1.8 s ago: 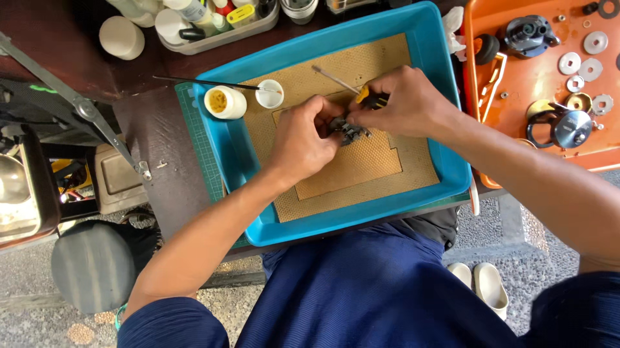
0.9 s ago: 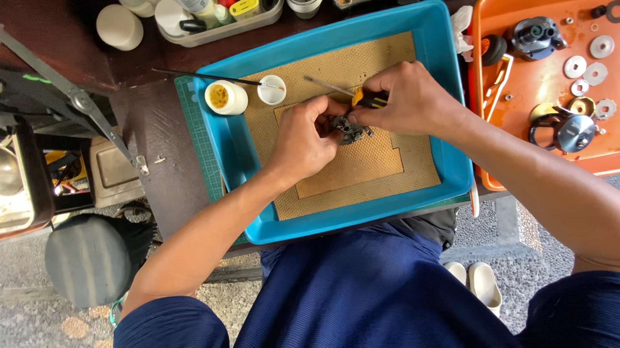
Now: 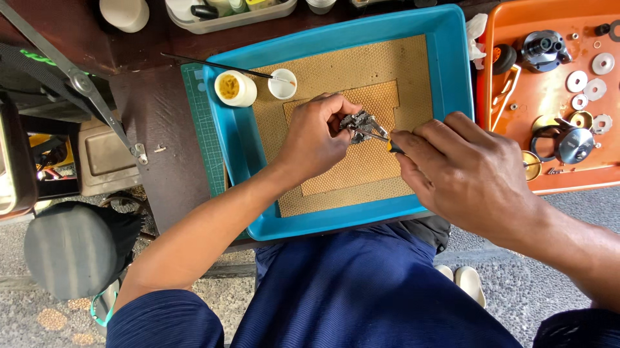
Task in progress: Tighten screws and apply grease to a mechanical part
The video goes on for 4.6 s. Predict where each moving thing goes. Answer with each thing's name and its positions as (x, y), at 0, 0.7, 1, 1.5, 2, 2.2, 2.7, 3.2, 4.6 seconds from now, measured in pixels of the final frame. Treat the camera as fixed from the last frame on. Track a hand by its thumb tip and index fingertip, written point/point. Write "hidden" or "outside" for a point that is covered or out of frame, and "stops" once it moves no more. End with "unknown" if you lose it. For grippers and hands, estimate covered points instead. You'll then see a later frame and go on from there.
yellow and black screwdriver: (392, 145) (391, 148) (385, 149) (385, 153) (391, 147) (392, 149) (396, 151) (391, 159) (385, 149)
left hand: (345, 134)/(361, 118) (346, 133)/(359, 119) (348, 134)/(359, 119) (348, 135)/(357, 120) (350, 134)/(362, 106) (349, 136)/(363, 107) (347, 137)/(365, 111) (347, 138)/(363, 113) (344, 131)/(352, 108)
right hand: (395, 148)/(396, 137) (394, 156)/(394, 140) (384, 156)/(386, 148) (365, 163)/(403, 160) (417, 143)/(412, 156) (373, 158)/(416, 135) (420, 145)/(415, 157) (381, 168)/(410, 167) (396, 148)/(398, 156)

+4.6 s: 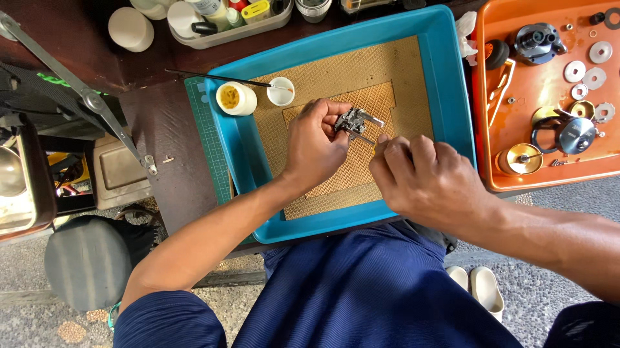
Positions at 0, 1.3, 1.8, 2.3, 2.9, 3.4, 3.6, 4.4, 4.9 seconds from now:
small metal reel mechanism: (351, 123) (346, 130) (351, 134) (350, 135) (348, 137) (345, 132) (340, 131) stops
yellow and black screwdriver: (382, 146) (409, 147) (405, 140) (403, 141) (380, 137) (407, 111) (402, 100) (391, 108) (391, 108)
left hand: (343, 131)/(350, 109) (344, 143)/(333, 113) (358, 155)/(349, 114) (356, 154)/(349, 120) (351, 160)/(345, 126) (347, 152)/(337, 123) (335, 150)/(338, 117) (331, 144)/(341, 112) (336, 146)/(339, 111)
right hand: (393, 143)/(395, 152) (400, 157)/(424, 147) (405, 146)/(413, 133) (410, 133)/(412, 133) (384, 132)/(398, 150) (402, 118)/(424, 104) (398, 107)/(408, 89) (354, 144)/(357, 147) (361, 150)/(352, 143)

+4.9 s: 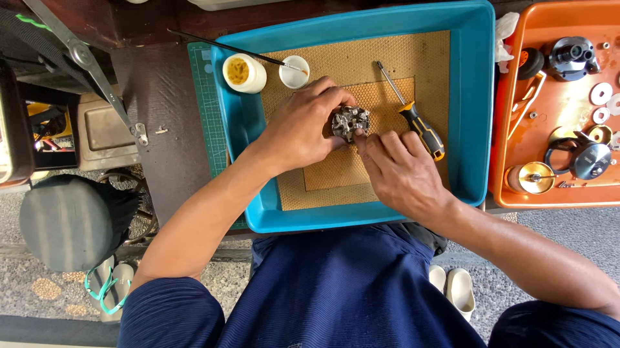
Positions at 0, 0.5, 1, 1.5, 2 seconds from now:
right hand: (370, 150)/(361, 141) (364, 150)/(361, 149) (358, 157)/(357, 145) (359, 152)/(357, 139) (362, 151)/(357, 143)

